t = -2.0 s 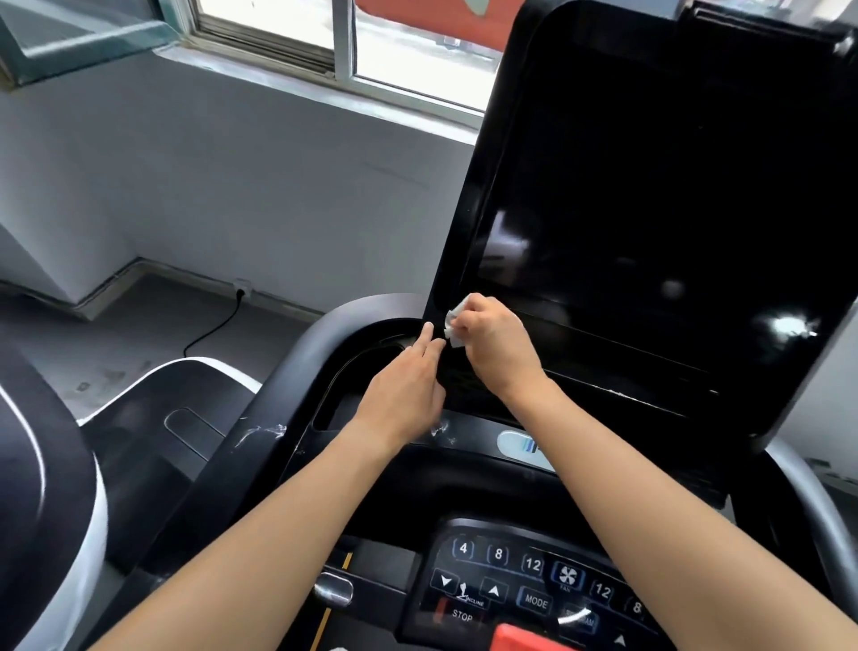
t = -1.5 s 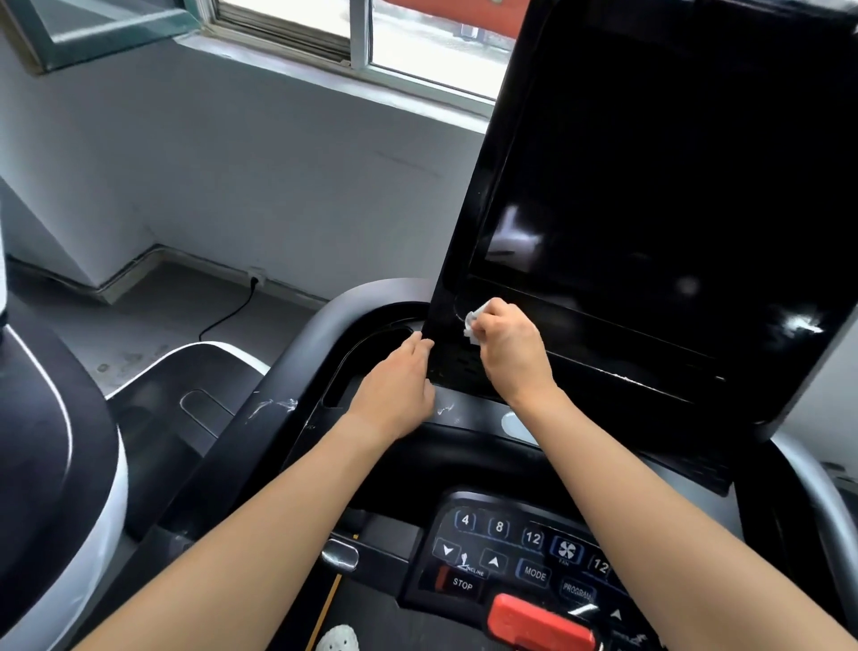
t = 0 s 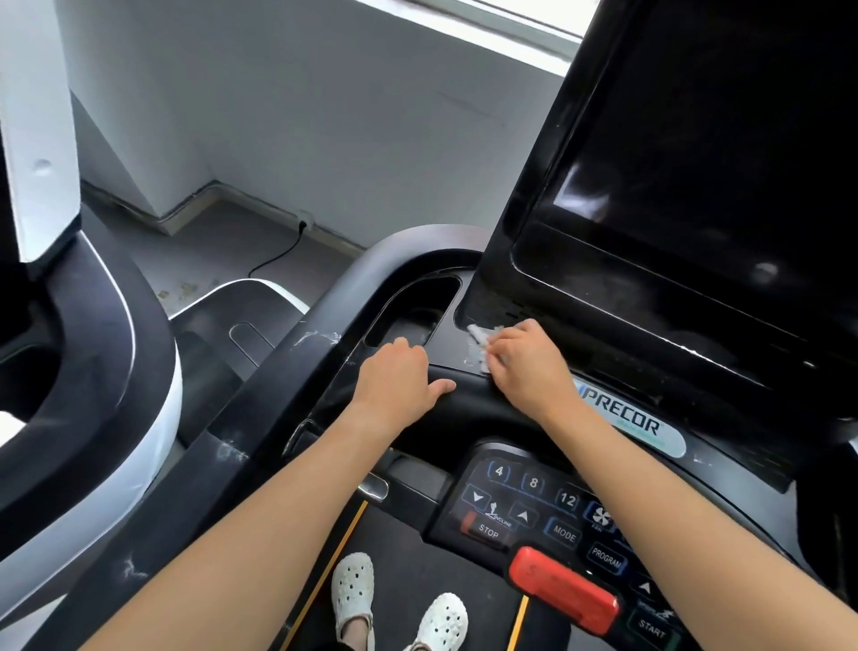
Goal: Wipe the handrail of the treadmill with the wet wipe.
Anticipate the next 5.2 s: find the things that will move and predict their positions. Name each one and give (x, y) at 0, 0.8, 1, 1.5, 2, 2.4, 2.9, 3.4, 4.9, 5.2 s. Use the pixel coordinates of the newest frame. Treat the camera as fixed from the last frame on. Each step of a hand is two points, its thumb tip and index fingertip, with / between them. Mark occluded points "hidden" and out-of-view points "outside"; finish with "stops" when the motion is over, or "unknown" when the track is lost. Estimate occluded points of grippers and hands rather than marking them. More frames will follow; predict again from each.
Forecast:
white wet wipe: (483, 340) (466, 329) (430, 341) (415, 338) (441, 324) (480, 328) (471, 330) (478, 306) (497, 306) (492, 301)
left hand: (454, 376)/(411, 364) (451, 375)/(410, 359) (443, 374)/(414, 355) (430, 377)/(414, 350) (432, 366)/(410, 359) (428, 357)/(410, 361) (427, 359)/(409, 361) (448, 355)/(454, 331) (453, 351)/(450, 346) (456, 349)/(448, 350)
right hand: (490, 358)/(490, 365) (476, 357)/(471, 359) (451, 367)/(443, 369) (433, 376)/(413, 366) (463, 361)/(444, 351) (502, 356)/(480, 347) (499, 359)/(477, 352) (496, 350)/(485, 325) (513, 320)/(514, 326) (510, 316)/(505, 316)

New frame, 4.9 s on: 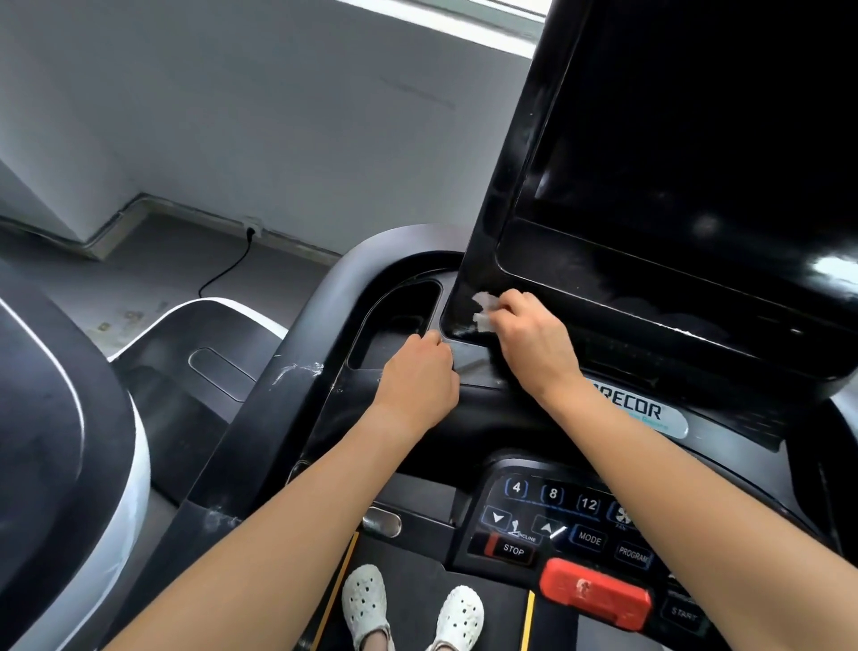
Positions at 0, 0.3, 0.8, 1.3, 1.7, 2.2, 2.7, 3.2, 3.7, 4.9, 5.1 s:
white wet wipe: (485, 310) (480, 306) (523, 331) (533, 350) (486, 364) (483, 378) (527, 362) (557, 358) (568, 353) (532, 352) (532, 352)
left hand: (446, 364)/(441, 357) (450, 362)/(441, 364) (454, 366)/(445, 366) (459, 368)/(445, 360) (462, 371)/(443, 354) (462, 374)/(444, 356) (470, 379)/(465, 360) (493, 374)/(494, 357) stops
right hand: (504, 323)/(506, 329) (500, 319)/(496, 320) (538, 337)/(530, 341) (541, 357)/(538, 361) (497, 380)/(495, 384) (492, 383)/(486, 385) (540, 375)/(524, 372) (568, 372)/(552, 363) (584, 362)/(568, 360) (551, 354)/(545, 359) (558, 348)/(548, 360)

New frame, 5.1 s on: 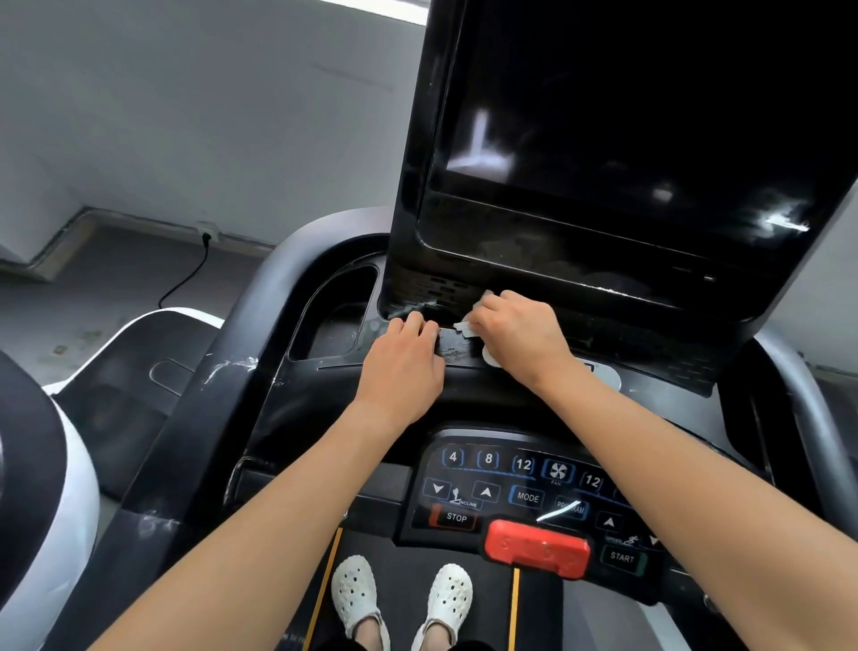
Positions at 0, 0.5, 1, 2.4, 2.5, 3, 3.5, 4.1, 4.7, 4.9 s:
white wet wipe: (466, 325) (467, 318) (466, 308) (498, 304) (531, 311) (520, 308) (524, 311) (528, 317) (527, 320) (564, 325)
left hand: (429, 352)/(428, 338) (430, 353)/(428, 339) (437, 351)/(432, 347) (449, 333)/(438, 331) (459, 338)/(452, 326) (475, 341)/(480, 325) stops
right hand: (491, 319)/(483, 331) (478, 324)/(482, 337) (476, 328)/(469, 326) (516, 320)/(509, 320) (548, 323)/(539, 324) (533, 321)/(521, 321) (529, 318)/(520, 321) (536, 319)/(522, 320) (545, 325)/(528, 324) (570, 335)/(561, 339)

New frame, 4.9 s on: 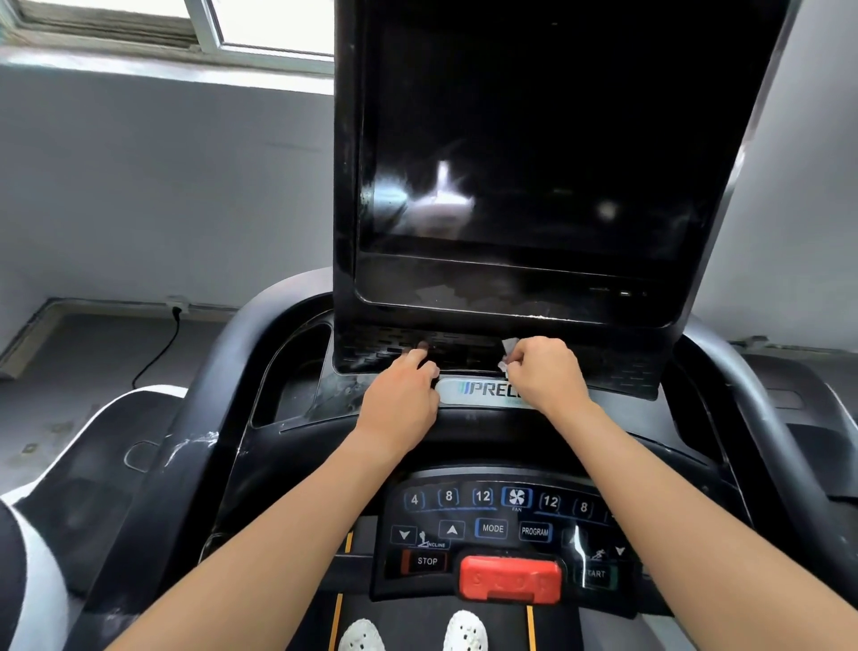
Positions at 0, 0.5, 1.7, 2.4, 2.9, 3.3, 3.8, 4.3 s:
white wet wipe: (508, 354) (507, 356) (469, 354) (475, 360) (535, 348) (507, 346) (566, 349) (563, 351)
left hand: (427, 381)/(433, 367) (428, 382)/(432, 369) (429, 388)/(432, 382) (460, 384)/(451, 378) (481, 377)/(484, 364) (480, 375)/(482, 372) (481, 373)/(481, 376) (484, 373)/(480, 381)
right hand: (514, 363)/(508, 367) (512, 360)/(509, 364) (472, 357)/(469, 358) (485, 358)/(476, 361) (539, 358)/(536, 359) (511, 352)/(508, 350) (577, 355)/(565, 355) (570, 355)/(565, 355)

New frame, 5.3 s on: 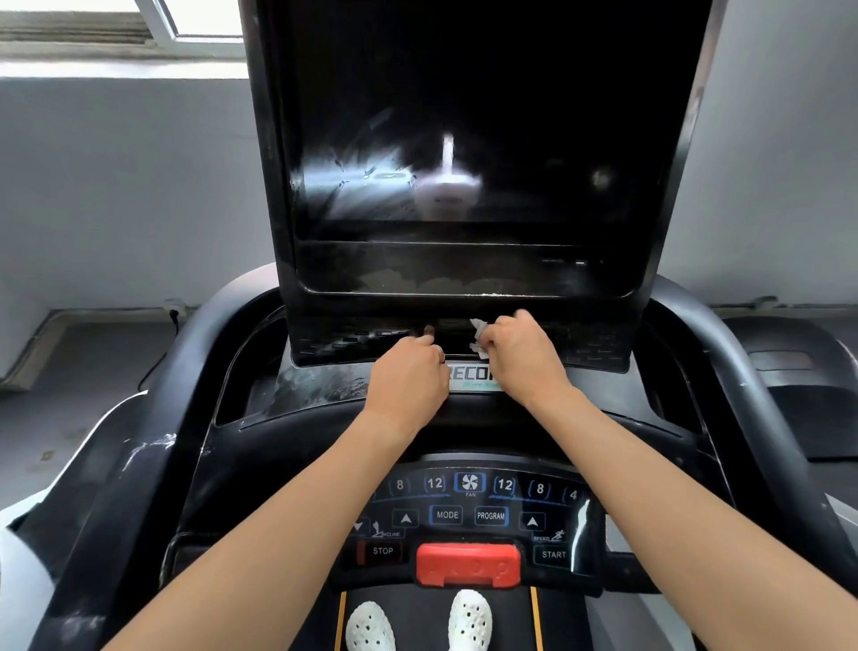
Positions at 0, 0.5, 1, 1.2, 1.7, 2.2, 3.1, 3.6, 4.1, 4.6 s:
white wet wipe: (479, 338) (468, 336) (472, 335) (509, 333) (492, 339) (525, 334) (588, 330) (573, 330) (581, 331) (616, 338)
left hand: (439, 357)/(436, 363) (439, 356)/(437, 359) (442, 363)/(437, 365) (461, 369)/(449, 371) (467, 365)/(460, 365) (496, 373)/(499, 352) (508, 363)/(505, 369) (508, 363)/(500, 382) (507, 362)/(500, 377) (517, 368)/(508, 369)
right hand: (491, 342)/(483, 344) (480, 341)/(478, 339) (486, 342)/(480, 336) (517, 342)/(517, 343) (497, 343)/(491, 342) (531, 347)/(528, 346) (601, 333)/(591, 332) (586, 332)/(578, 335) (597, 333)/(589, 334) (626, 347)/(623, 340)

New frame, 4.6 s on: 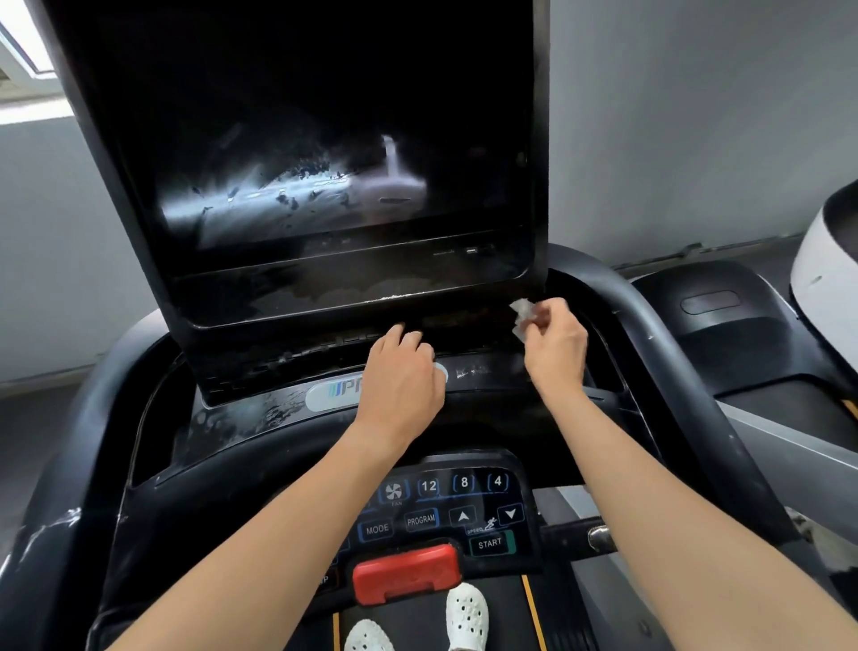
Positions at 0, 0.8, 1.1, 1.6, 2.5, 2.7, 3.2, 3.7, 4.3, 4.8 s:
white wet wipe: (524, 317) (482, 337) (513, 328) (533, 314) (475, 335) (510, 326) (462, 311) (441, 280) (455, 280) (437, 281)
left hand: (430, 365)/(425, 367) (435, 363)/(439, 368) (436, 363)/(440, 368) (435, 362)/(439, 367) (433, 363)/(440, 352) (432, 363)/(440, 352) (416, 364)/(426, 336) (395, 358)/(407, 324) (399, 366)/(406, 335) (362, 366)/(366, 335)
right hand: (535, 323)/(531, 317) (492, 340)/(490, 344) (523, 333)/(519, 337) (547, 321)/(540, 326) (489, 337)/(483, 340) (523, 331)/(517, 335) (479, 312)/(473, 316) (460, 279)/(453, 284) (475, 283)/(468, 287) (456, 286)/(448, 290)

